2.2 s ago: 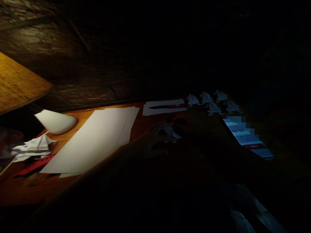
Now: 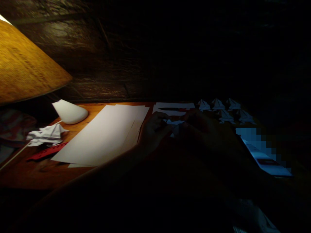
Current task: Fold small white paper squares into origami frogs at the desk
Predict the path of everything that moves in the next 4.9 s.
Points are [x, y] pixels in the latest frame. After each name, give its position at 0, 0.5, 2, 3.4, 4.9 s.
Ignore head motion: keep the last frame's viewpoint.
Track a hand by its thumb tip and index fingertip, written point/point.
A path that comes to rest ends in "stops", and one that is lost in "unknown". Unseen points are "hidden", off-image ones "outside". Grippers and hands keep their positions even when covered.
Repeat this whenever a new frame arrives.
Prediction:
left hand: [173, 126]/[169, 120] [176, 128]/[171, 121] [176, 130]/[172, 123] [174, 128]/[174, 126] [174, 133]/[175, 127]
right hand: [184, 124]/[186, 121] [186, 128]/[188, 127] [185, 126]/[187, 124] [180, 130]/[177, 126] [181, 128]/[179, 125]

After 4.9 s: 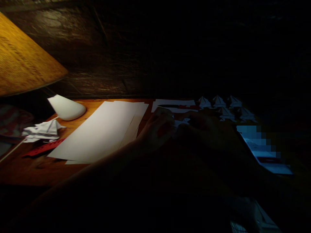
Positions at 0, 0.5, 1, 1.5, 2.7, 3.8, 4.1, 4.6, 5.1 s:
left hand: [174, 130]/[175, 124] [176, 129]/[173, 123] [169, 127]/[174, 115] [166, 123]/[173, 114] [175, 127]/[169, 116] [175, 127]/[169, 123] [174, 127]/[168, 123] [177, 132]/[170, 124] [176, 129]/[168, 126]
right hand: [181, 126]/[178, 122] [178, 130]/[180, 127] [179, 128]/[181, 125] [175, 136]/[178, 130] [182, 129]/[182, 123] [181, 131]/[183, 125] stops

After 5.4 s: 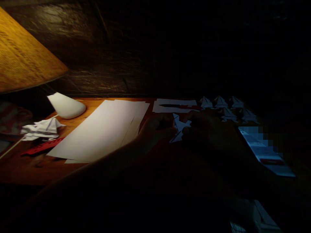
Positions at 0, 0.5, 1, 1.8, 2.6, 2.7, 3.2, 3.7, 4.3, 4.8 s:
right hand: [182, 132]/[184, 124] [183, 130]/[181, 122] [182, 129]/[180, 126] [179, 132]/[178, 125] [180, 130]/[174, 121] [180, 130]/[174, 121] [180, 131]/[175, 122] [180, 130]/[173, 122] [179, 133]/[175, 125] [179, 134]/[177, 125]

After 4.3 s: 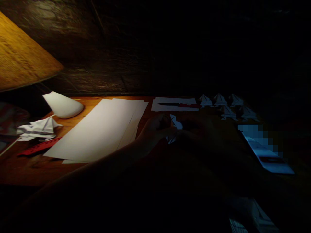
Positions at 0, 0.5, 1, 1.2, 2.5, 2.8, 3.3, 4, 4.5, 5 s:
left hand: [177, 130]/[168, 127] [175, 129]/[170, 126] [175, 128]/[171, 127] [175, 128]/[171, 127] [173, 125]/[170, 119] [171, 125]/[173, 124] [172, 130]/[175, 129] [172, 128]/[172, 126] [171, 127]/[167, 121] [174, 127]/[171, 122]

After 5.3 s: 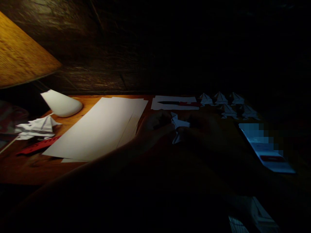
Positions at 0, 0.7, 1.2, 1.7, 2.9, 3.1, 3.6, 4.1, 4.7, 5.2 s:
partly folded white paper frog: [178, 126] [176, 127] [175, 128] [175, 128] [176, 120] [176, 121] [176, 121] [177, 120] [182, 142] [183, 144]
left hand: [175, 126]/[171, 122] [175, 128]/[170, 123] [174, 129]/[172, 123] [172, 128]/[172, 124] [173, 120]/[173, 115] [173, 121]/[171, 118] [174, 123]/[171, 121] [171, 121]/[167, 117] [172, 141]/[181, 142] [175, 145]/[182, 140]
right hand: [178, 129]/[178, 125] [180, 126]/[175, 123] [179, 128]/[174, 126] [179, 128]/[174, 127] [183, 118]/[186, 124] [184, 118]/[188, 124] [182, 120]/[188, 126] [184, 119]/[184, 120] [184, 124]/[180, 119] [185, 125]/[186, 124]

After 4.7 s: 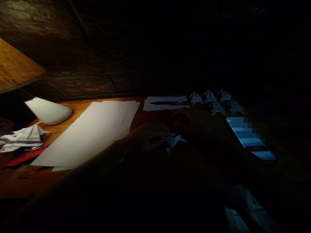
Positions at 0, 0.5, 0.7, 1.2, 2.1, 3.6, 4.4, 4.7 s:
left hand: [164, 141]/[173, 140] [168, 144]/[175, 138] [169, 145]/[175, 139] [166, 145]/[174, 140] [171, 145]/[174, 141] [172, 143]/[179, 143] [174, 143]/[177, 141] [174, 144]/[176, 143]
right hand: [176, 123]/[172, 118] [177, 124]/[178, 123] [176, 127]/[173, 124] [176, 137]/[171, 130] [173, 135]/[172, 135] [178, 134]/[171, 133] [175, 130]/[174, 127] [176, 127]/[179, 126]

